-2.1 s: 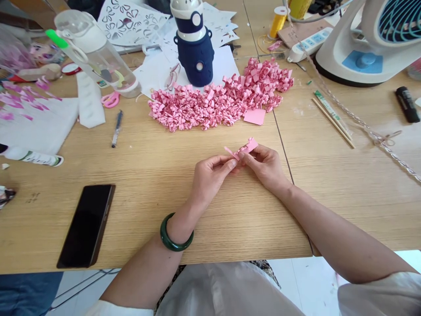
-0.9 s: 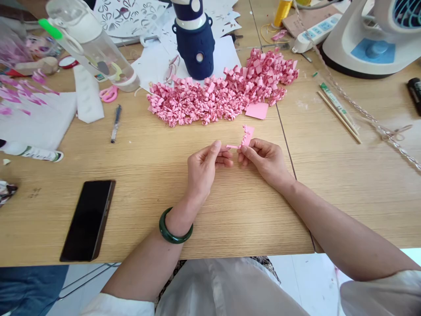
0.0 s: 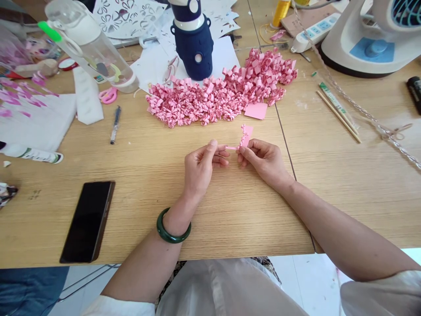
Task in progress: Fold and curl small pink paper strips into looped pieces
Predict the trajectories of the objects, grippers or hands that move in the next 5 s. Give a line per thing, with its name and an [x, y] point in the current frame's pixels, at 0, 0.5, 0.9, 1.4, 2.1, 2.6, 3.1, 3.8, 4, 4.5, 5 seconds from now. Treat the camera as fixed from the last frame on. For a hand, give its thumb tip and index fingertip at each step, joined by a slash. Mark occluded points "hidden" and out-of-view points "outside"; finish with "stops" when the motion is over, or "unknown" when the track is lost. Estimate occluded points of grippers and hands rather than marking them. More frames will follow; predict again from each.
left hand: [218, 136]/[226, 147] [225, 144]/[228, 152] [228, 147]/[227, 154] [230, 149]/[224, 155] [216, 135]/[223, 146] [225, 144]/[229, 151] [228, 148]/[227, 158] [217, 136]/[223, 144] [223, 140]/[227, 145] [229, 149]/[228, 152] [224, 139]/[228, 148]

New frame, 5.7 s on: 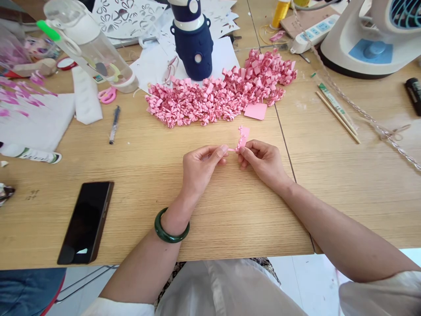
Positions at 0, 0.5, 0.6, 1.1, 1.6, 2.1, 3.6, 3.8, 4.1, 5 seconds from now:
left hand: [226, 145]/[227, 150] [223, 144]/[228, 148] [223, 144]/[227, 149] [225, 147]/[227, 155] [227, 149]/[223, 158] [230, 150]/[221, 157] [224, 145]/[228, 149] [223, 145]/[228, 147] [222, 145]/[227, 146] [226, 147]/[227, 153]

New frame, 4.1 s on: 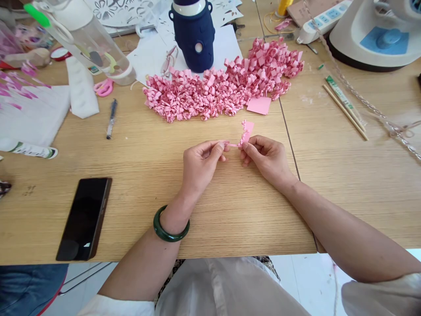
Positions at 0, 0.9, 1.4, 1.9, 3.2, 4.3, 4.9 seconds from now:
left hand: [224, 141]/[229, 142] [228, 143]/[229, 149] [229, 145]/[227, 152] [233, 148]/[227, 153] [235, 146]/[223, 155] [227, 142]/[230, 145] [226, 142]/[229, 145]

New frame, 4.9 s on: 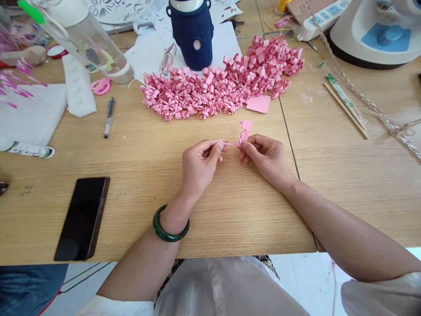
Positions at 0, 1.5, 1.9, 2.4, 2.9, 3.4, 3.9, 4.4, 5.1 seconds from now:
small pink fringed paper piece: [245, 133] [238, 136] [241, 134] [240, 134] [236, 139] [238, 135] [238, 135] [235, 139] [238, 136]
left hand: [225, 141]/[228, 144] [237, 147]/[222, 151] [230, 140]/[230, 148] [232, 145]/[229, 153] [236, 150]/[224, 156] [227, 134]/[226, 146] [232, 145]/[234, 150] [238, 150]/[229, 157] [234, 142]/[230, 151]
right hand: [236, 140]/[241, 151] [234, 144]/[239, 152] [237, 140]/[240, 149] [236, 142]/[240, 150] [232, 149]/[236, 153] stops

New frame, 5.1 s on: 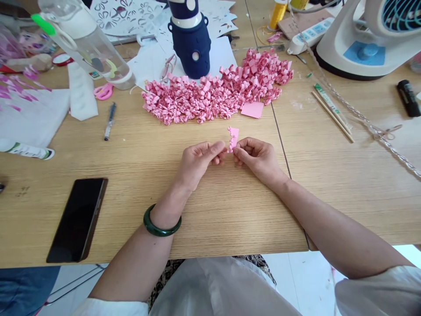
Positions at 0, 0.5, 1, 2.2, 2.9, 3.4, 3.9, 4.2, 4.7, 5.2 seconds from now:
small pink fringed paper piece: [233, 139] [234, 138] [233, 139] [229, 144] [222, 141] [218, 145] [223, 145] [219, 150] [219, 147] [222, 146]
left hand: [228, 144]/[225, 153] [229, 150]/[229, 152] [230, 150]/[230, 153] [231, 150]/[229, 142] [229, 139]/[225, 136] [218, 142]/[220, 148] [219, 138]/[219, 133] [218, 143]/[219, 135] [214, 136]/[219, 141] [221, 143]/[221, 148]
right hand: [228, 148]/[234, 153] [228, 146]/[235, 152] [227, 147]/[235, 153] [225, 151]/[231, 156] [216, 143]/[226, 148] [217, 143]/[223, 146] [222, 140]/[225, 143] [223, 146]/[216, 138] [221, 144]/[226, 146] [219, 144]/[224, 145]

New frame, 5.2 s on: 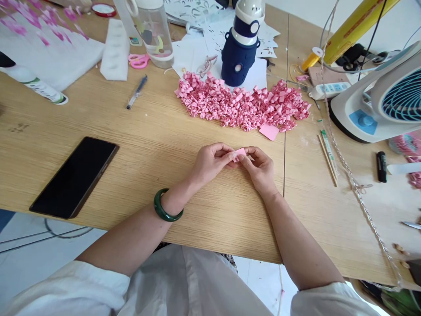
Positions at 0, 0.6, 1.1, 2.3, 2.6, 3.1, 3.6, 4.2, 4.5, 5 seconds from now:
small pink fringed paper piece: [239, 154] [232, 164] [231, 164] [231, 162] [233, 164] [232, 166] [228, 166] stops
left hand: [241, 152]/[236, 156] [238, 155]/[238, 156] [236, 157]/[234, 162] [237, 152]/[237, 158] [240, 157]/[238, 159] [239, 157]/[238, 159] [235, 157]/[235, 158] [234, 156]/[233, 161] [234, 157]/[234, 163] [236, 159]/[235, 161]
right hand: [239, 153]/[240, 154] [238, 154]/[240, 157] [237, 157]/[237, 159] [238, 157]/[237, 155] [241, 156]/[240, 159] [240, 160]/[235, 160] [238, 162]/[230, 162] [236, 157]/[236, 159] stops

